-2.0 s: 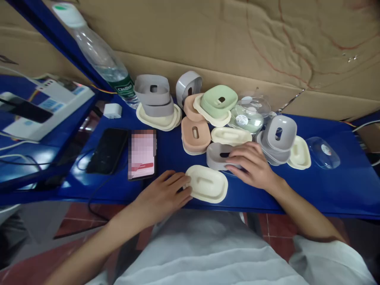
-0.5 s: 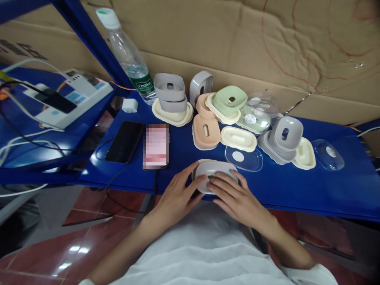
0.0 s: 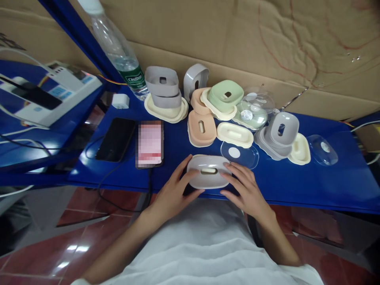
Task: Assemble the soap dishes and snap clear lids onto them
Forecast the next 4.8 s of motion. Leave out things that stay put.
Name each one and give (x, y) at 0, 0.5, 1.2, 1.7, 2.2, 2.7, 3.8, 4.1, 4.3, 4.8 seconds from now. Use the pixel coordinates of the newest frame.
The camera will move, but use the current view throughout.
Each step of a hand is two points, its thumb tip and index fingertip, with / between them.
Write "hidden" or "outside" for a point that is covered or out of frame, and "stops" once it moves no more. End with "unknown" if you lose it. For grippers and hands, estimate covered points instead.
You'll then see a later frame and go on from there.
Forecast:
gray slotted soap dish: (208, 172) (209, 169) (209, 172) (210, 177) (209, 176) (210, 177) (321, 127) (308, 122) (310, 123) (311, 122)
clear lid with sticker: (240, 154) (240, 154) (246, 157) (222, 168) (209, 174) (209, 175) (321, 124) (308, 120) (310, 121) (312, 120)
cream soap dish base: (235, 135) (235, 135) (235, 135) (235, 135) (235, 135) (235, 135) (235, 135) (235, 135) (235, 135) (222, 152)
left hand: (200, 187)/(200, 173) (198, 184)/(197, 164) (198, 185)/(199, 172) (199, 189)/(197, 162) (200, 190)/(198, 163) (200, 190)/(199, 169) (197, 185)/(202, 175) (197, 184)/(202, 174) (195, 184)/(201, 173) (197, 179)/(204, 165)
right hand: (223, 190)/(220, 174) (221, 186)/(219, 173) (254, 175)/(252, 172) (245, 165)/(240, 155) (214, 198)/(213, 171) (218, 195)/(210, 178) (309, 136)/(333, 122) (300, 132)/(312, 117) (309, 125)/(317, 113) (228, 174)/(219, 166)

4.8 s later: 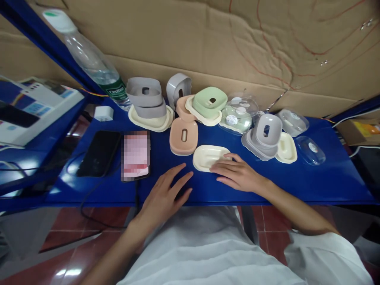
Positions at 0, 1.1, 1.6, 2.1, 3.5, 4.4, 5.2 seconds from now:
cream soap dish base: (211, 158) (202, 176) (199, 168) (201, 165) (202, 170) (201, 172) hidden
gray slotted soap dish: (268, 130) (208, 160) (198, 167) (201, 166) (201, 172) (199, 174) (195, 177)
clear lid with sticker: hidden (243, 105) (243, 105) (243, 105) (249, 108) (209, 165) (196, 175)
left hand: (187, 187)/(193, 173) (189, 185)/(188, 168) (187, 185)/(188, 176) (189, 185)/(190, 172) (190, 187)/(190, 175) (191, 189)/(183, 163) (190, 191)/(187, 166)
right hand: (218, 180)/(208, 173) (220, 177)/(211, 171) (213, 180)/(204, 176) (223, 159)/(218, 142) (249, 112)/(251, 99) (215, 179)/(199, 180) (207, 190)/(194, 187)

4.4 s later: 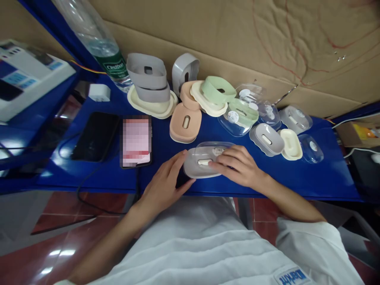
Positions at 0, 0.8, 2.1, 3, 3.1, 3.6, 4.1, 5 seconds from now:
gray slotted soap dish: (204, 163) (199, 167) (338, 136) (318, 134) stops
clear lid with sticker: (215, 155) (200, 164) (338, 133) (319, 133) stops
clear lid with sticker: (235, 121) (235, 121) (235, 121) (234, 122) (234, 127) (224, 134) stops
gray slotted soap dish: (267, 139) (267, 139) (267, 139) (267, 139) (267, 139) (260, 134) (264, 125) (200, 163)
left hand: (192, 178)/(187, 151) (192, 180)/(190, 155) (190, 176)/(195, 165) (190, 175)/(194, 167) (190, 176)/(194, 167) (190, 176)/(194, 168) (190, 178)/(193, 159) (188, 180)/(189, 167)
right hand: (218, 169)/(202, 170) (209, 180)/(196, 177) (326, 138)/(352, 132) (231, 135)/(233, 118) (231, 141)/(231, 125) (253, 139)/(258, 130) (253, 143)/(251, 128) (231, 149)/(226, 140)

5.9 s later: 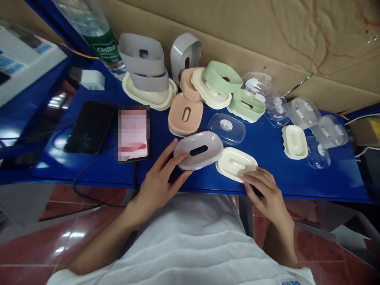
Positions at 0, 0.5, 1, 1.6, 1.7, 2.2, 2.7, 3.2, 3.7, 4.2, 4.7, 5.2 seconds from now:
clear lid with sticker: (227, 128) (227, 128) (227, 128) (227, 128) (227, 128) (236, 141) (205, 161) (205, 163) (209, 163) (208, 161) (211, 160) (335, 184)
gray slotted soap dish: (198, 150) (206, 162) (221, 160) (217, 161) (214, 161) (206, 163) (203, 164) (204, 165) (208, 166) (207, 164) (211, 162) (333, 187)
cream soap dish base: (237, 165) (232, 163) (220, 161) (216, 161) (213, 161) (206, 163) hidden hidden hidden hidden hidden hidden
left hand: (187, 170)/(187, 154) (190, 182)/(195, 163) (202, 176)/(211, 161) (200, 177)/(207, 162) (197, 177)/(204, 163) (194, 178)/(196, 152) (195, 179)/(193, 147) (196, 180)/(194, 150) (197, 180)/(198, 151) (193, 177)/(195, 152) (192, 177)/(194, 154) (191, 175)/(198, 163)
right hand: (245, 185)/(240, 180) (225, 184)/(231, 168) (229, 180)/(231, 168) (225, 182)/(221, 169) (226, 182)/(221, 167) (231, 154)/(238, 134) (212, 181)/(208, 162) (210, 183)/(204, 169) (216, 183)/(214, 168) (215, 180)/(215, 161) (217, 179)/(216, 159) (316, 189)/(351, 193)

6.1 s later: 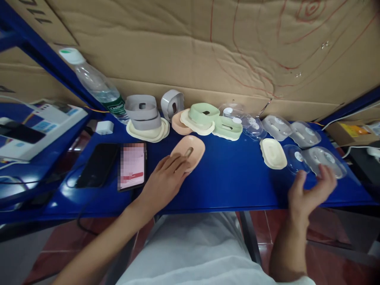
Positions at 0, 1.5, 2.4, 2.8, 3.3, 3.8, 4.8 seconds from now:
peach slotted soap dish: (188, 154) (239, 150) (239, 150) (238, 150) (201, 177) (195, 181) (194, 181)
cream soap dish base: (273, 154) (270, 150) (194, 181) (191, 177) (188, 192) (195, 180) hidden
cream soap dish base: hidden (176, 167) (180, 169) (175, 157) stops
clear lid with sticker: (296, 159) (296, 159) (296, 159) (296, 159) (296, 159) (296, 159) (196, 179)
left hand: (186, 173)/(193, 167) (161, 186)/(164, 182) (171, 187)/(174, 183) (178, 190)/(178, 176) (184, 197)/(185, 182) (185, 196)/(184, 187) (182, 197)/(181, 173)
right hand: (292, 173)/(315, 165) (263, 171)/(265, 166) (209, 190)/(206, 168) (234, 168)/(238, 152) (203, 196)/(197, 187) (235, 176)/(233, 163) (209, 197)/(197, 192)

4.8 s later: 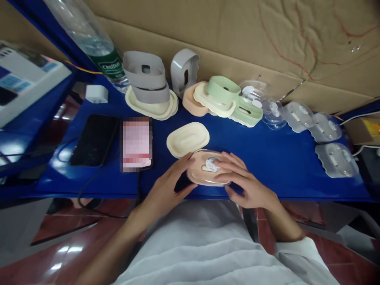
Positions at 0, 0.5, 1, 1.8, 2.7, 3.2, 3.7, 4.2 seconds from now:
peach slotted soap dish: (208, 169) (205, 171) (208, 169) (210, 169) (208, 168) (209, 168) (266, 162) (318, 159)
cream soap dish base: (188, 139) (188, 139) (188, 139) (188, 139) (188, 139) (188, 139) (186, 139) (204, 164)
clear lid with sticker: (210, 166) (207, 168) (209, 166) (211, 166) (210, 165) (210, 165) (268, 159) (320, 158)
left hand: (194, 183)/(193, 159) (195, 183)/(193, 163) (196, 182)/(195, 162) (195, 180)/(197, 161) (194, 180)/(197, 160) (195, 180)/(194, 163) (190, 176)/(192, 157) (191, 178)/(198, 175)
right hand: (224, 186)/(213, 181) (217, 189)/(204, 186) (216, 187)/(207, 176) (218, 185)/(213, 176) (220, 184)/(216, 171) (219, 183)/(213, 172) (270, 179)/(278, 165) (245, 132)/(247, 116)

